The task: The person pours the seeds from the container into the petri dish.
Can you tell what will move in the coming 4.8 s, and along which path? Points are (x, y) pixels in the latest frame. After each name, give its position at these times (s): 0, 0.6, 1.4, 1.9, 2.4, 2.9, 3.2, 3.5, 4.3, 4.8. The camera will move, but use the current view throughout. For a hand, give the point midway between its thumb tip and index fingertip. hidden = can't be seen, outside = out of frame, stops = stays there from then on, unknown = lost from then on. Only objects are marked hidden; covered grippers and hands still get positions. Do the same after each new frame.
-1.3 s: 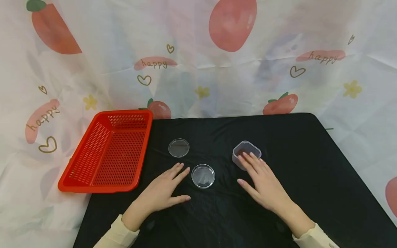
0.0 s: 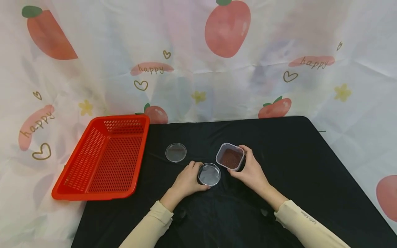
clear plastic seed container: (230, 157) (222, 159) (219, 158) (217, 158) stops
right hand: (241, 158) (234, 159) (230, 159) (227, 161) stops

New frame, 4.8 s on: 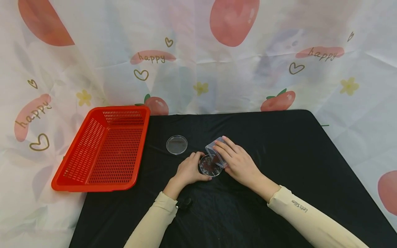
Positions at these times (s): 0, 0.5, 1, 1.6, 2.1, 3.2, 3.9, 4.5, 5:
clear plastic seed container: (217, 152) (217, 152) (217, 151) (217, 151) (217, 150) (217, 150) (217, 149) (217, 149) (230, 146)
right hand: (227, 156) (226, 156) (226, 155) (226, 155) (226, 155) (227, 154) (227, 152) (227, 153) (240, 146)

